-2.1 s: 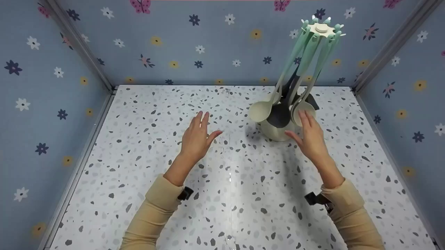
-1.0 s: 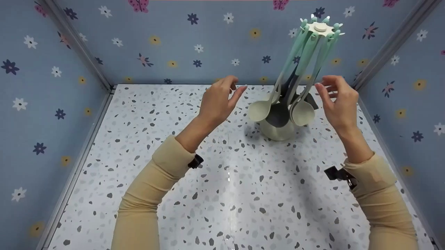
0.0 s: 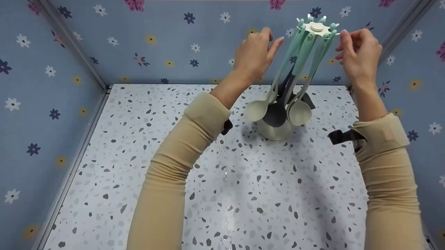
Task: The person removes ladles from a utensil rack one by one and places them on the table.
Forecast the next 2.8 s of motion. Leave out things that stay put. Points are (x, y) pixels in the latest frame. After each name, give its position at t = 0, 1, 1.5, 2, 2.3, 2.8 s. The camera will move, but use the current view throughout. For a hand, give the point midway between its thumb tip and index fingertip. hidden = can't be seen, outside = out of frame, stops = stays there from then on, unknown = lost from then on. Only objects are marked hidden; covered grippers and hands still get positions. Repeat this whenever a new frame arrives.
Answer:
cream ladle with mint handle: (274, 83) (274, 83) (274, 83) (284, 69) hidden hidden
left hand: (272, 40) (292, 29) (294, 28) (292, 28) (291, 27) (285, 28)
right hand: (336, 33) (329, 36) (328, 35) (328, 36) (328, 35) (325, 34)

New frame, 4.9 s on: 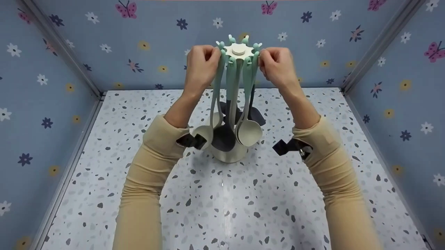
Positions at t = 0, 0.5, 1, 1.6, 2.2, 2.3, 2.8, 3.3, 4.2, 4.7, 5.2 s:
cream ladle with mint handle: (213, 104) (210, 105) (210, 105) (210, 106) (210, 106) (210, 106) (210, 106) (210, 104) (207, 102) (194, 104) (189, 121)
cream ladle with mint handle: (219, 99) (211, 100) (209, 100) (203, 100) stops
left hand: (210, 54) (208, 57) (208, 57) (210, 66) (201, 87) (202, 92) (205, 112) (205, 114) (201, 115) (191, 118) (187, 131)
right hand: (256, 58) (254, 58) (253, 58) (248, 52) (244, 53) stops

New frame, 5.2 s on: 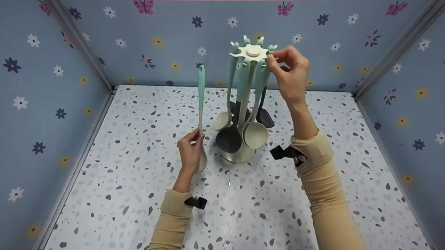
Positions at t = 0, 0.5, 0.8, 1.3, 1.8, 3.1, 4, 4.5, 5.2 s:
cream ladle with mint handle: (201, 119) (201, 130) (202, 137) (204, 142) (204, 144) stops
left hand: (198, 128) (196, 138) (197, 145) (198, 149) (197, 150) (198, 143) (226, 126) (230, 116) (230, 117)

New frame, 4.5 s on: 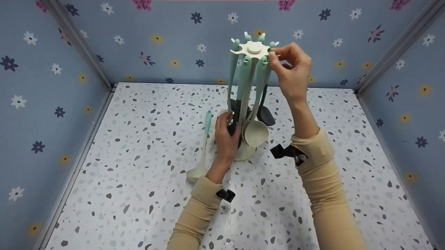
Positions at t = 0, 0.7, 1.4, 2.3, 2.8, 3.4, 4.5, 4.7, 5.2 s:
black ladle with mint handle: (237, 106) (237, 106) (237, 109) (217, 115) (197, 120) (187, 131) (185, 141) stops
left hand: (231, 114) (231, 115) (229, 119) (211, 124) (191, 129) (182, 140) (178, 146) stops

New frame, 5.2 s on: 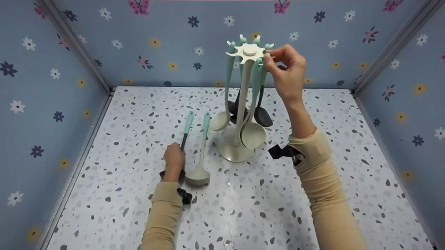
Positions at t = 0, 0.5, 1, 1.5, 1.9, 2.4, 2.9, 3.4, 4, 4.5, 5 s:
cream ladle with mint handle: (227, 92) (227, 92) (227, 92) (227, 92) (227, 92) (227, 92) (226, 92) (224, 93) (222, 92) (217, 89) (208, 85)
left hand: (176, 149) (177, 147) (187, 131) (205, 115) (214, 106) (221, 101) (223, 101) (221, 102) (218, 100) (211, 96) (202, 93)

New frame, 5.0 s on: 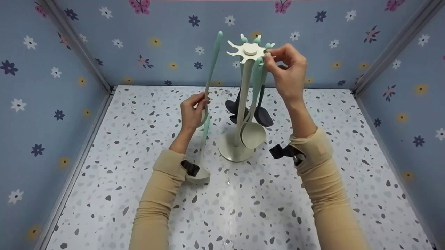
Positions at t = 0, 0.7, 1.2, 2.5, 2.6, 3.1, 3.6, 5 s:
cream ladle with mint handle: (208, 84) (172, 95) (159, 113) (162, 140) (162, 141) (161, 142) (161, 143) (159, 146)
left hand: (202, 93) (168, 104) (154, 120) (155, 144) (154, 145) (154, 146) (155, 144) (218, 117)

